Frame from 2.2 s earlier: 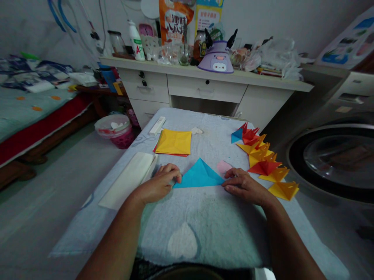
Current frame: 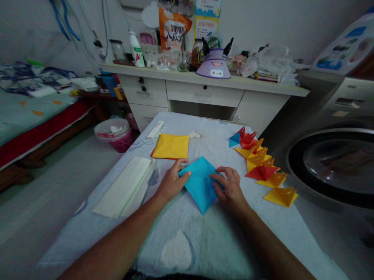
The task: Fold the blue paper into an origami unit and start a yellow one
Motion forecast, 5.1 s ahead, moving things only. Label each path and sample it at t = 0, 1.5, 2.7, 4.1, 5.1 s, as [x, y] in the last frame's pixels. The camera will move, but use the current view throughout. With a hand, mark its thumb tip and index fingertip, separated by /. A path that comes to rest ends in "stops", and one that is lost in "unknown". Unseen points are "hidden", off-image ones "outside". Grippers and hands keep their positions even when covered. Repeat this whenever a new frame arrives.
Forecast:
left hand: [189, 173]/[188, 164] [189, 178]/[191, 176] [191, 181]/[193, 170] [190, 188]/[193, 187] [191, 184]/[195, 185]
right hand: [216, 182]/[210, 177] [207, 189]/[202, 181] [204, 199]/[201, 176] [198, 185]/[195, 186] [216, 179]/[215, 172]

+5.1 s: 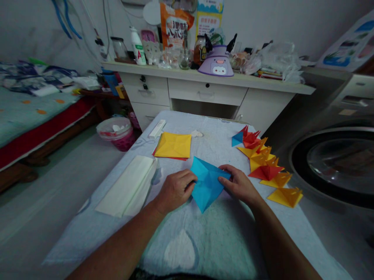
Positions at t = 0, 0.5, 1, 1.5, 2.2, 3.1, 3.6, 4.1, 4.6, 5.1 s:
blue origami paper: [206, 184] [206, 185] [205, 184] [205, 183] [203, 189] [197, 185] [191, 178] [198, 180] [196, 177] [194, 178]
left hand: [194, 183]/[198, 184] [194, 180]/[195, 179] [193, 178]/[195, 178] [191, 184]/[198, 184] [193, 181]/[197, 180] [187, 174]/[190, 173] [183, 168]/[184, 166] [187, 170]/[188, 170] [187, 170]/[188, 170] [186, 170]/[188, 166]
right hand: [219, 178]/[217, 171] [219, 177]/[220, 178] [218, 181]/[216, 173] [215, 180]/[211, 171] [214, 181]/[212, 181] [213, 182]/[210, 176] [212, 190]/[200, 177] [216, 183]/[207, 175] [216, 183]/[208, 178] [218, 179]/[211, 178]

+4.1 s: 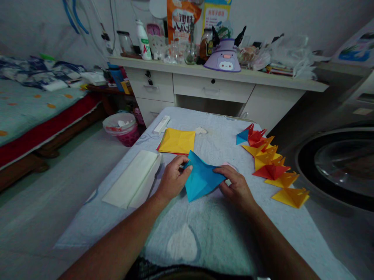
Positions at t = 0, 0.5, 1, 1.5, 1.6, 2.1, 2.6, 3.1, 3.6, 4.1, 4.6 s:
left hand: [191, 166]/[191, 166] [191, 166]/[192, 166] [190, 166]/[192, 162] [192, 168]/[193, 166] [192, 168]/[193, 166] [191, 171]/[194, 170] [196, 173]/[196, 169] [195, 170]/[196, 171] [194, 169]/[195, 170] [195, 171]/[195, 169] [197, 173]/[198, 169]
right hand: [220, 180]/[211, 172] [219, 180]/[211, 175] [221, 177]/[214, 175] [219, 179]/[218, 178] [220, 178]/[219, 177] [220, 175]/[224, 161] [219, 178]/[218, 174] [220, 176]/[220, 173] [216, 180]/[214, 173] [211, 188]/[209, 170] [210, 184]/[210, 176]

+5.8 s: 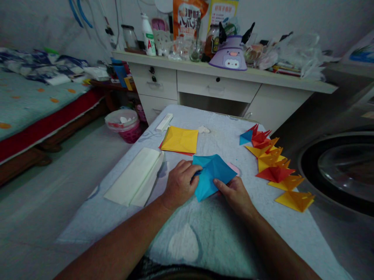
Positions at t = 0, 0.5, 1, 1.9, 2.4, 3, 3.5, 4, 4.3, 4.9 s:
blue origami paper: [212, 174] [213, 174] [213, 174] [206, 176] [203, 176] [204, 175] [208, 172] [209, 175] [205, 177] [203, 176]
left hand: [197, 173]/[202, 171] [197, 176]/[203, 173] [194, 180]/[204, 176] [195, 174]/[195, 176] [197, 172]/[197, 175] [197, 170]/[195, 175] [199, 169]/[199, 171] [194, 178]/[202, 176] [198, 178]/[202, 177] [198, 174]/[202, 172]
right hand: [214, 179]/[218, 186] [216, 181]/[216, 182] [217, 178]/[218, 180] [227, 181]/[217, 167] [214, 187]/[205, 182] [223, 183]/[216, 176] [219, 178]/[217, 173] [217, 179]/[214, 178] [214, 186]/[210, 179] [213, 187]/[208, 176]

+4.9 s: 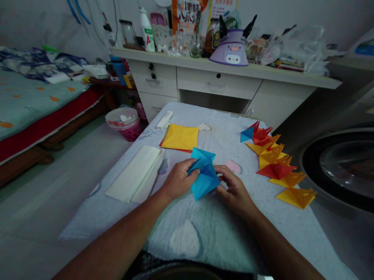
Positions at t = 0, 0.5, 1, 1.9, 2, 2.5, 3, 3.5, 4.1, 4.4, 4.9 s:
blue origami paper: [204, 173] [207, 167] [208, 173] [211, 172] [209, 170] [210, 168] [208, 165] [216, 179] [212, 176] [213, 177] [218, 181]
left hand: [199, 171]/[203, 170] [202, 174]/[203, 152] [206, 179]/[208, 161] [214, 181]/[212, 179] [213, 179]/[210, 177] [210, 177]/[205, 183] [208, 170]/[200, 180] [213, 183]/[210, 188] [208, 170]/[203, 176] [210, 172]/[205, 177] [214, 182]/[207, 183]
right hand: [214, 184]/[208, 173] [216, 178]/[214, 178] [213, 179]/[216, 174] [213, 178]/[214, 177] [212, 179]/[211, 179] [213, 178]/[213, 183] [218, 174]/[221, 182] [218, 177]/[222, 176] [224, 172]/[224, 179] [218, 175]/[220, 176] [218, 174]/[221, 177]

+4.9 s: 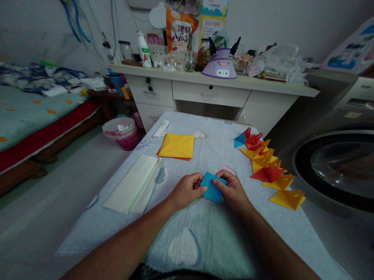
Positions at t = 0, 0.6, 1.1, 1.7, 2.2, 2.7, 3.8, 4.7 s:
blue origami paper: [213, 187] [206, 172] [205, 174] [206, 172] [204, 175] stops
left hand: [209, 188]/[203, 189] [203, 179]/[201, 173] [199, 179]/[198, 172] [198, 181]/[196, 171] [203, 182]/[199, 170] [203, 182]/[199, 171] [200, 180]/[195, 166] [199, 178]/[197, 166]
right hand: [213, 181]/[217, 183] [211, 182]/[211, 183] [211, 182]/[211, 182] [213, 180]/[212, 182] [212, 182]/[211, 184] [212, 183]/[211, 185] [216, 181]/[215, 174] [216, 184]/[211, 170]

